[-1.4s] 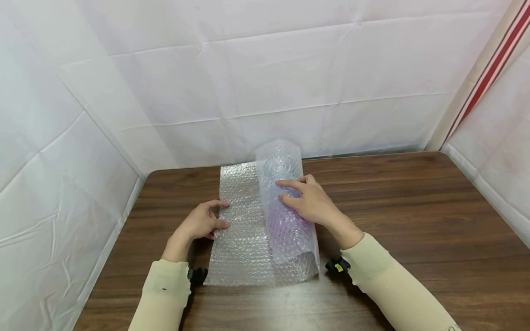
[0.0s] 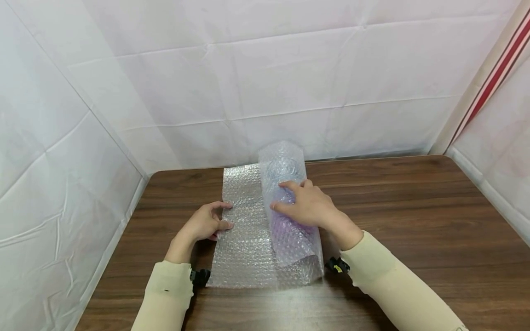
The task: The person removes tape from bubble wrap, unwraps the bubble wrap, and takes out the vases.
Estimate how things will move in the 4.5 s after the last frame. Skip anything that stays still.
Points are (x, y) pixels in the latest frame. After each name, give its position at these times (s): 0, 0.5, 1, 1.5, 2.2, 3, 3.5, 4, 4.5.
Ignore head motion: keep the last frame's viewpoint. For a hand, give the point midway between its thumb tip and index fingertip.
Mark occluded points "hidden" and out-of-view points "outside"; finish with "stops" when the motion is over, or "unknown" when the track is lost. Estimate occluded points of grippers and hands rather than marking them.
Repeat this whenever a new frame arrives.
right hand: (277, 193) (278, 195) (279, 195) (279, 193) (281, 190) (286, 188) (289, 187) (293, 186) (296, 185)

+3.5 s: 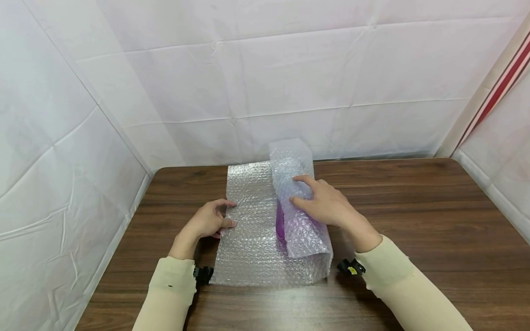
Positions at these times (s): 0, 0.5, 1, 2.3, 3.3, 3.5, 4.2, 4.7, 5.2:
right hand: (294, 187) (298, 185) (301, 184) (310, 183) (316, 185) (317, 185) (321, 186) stops

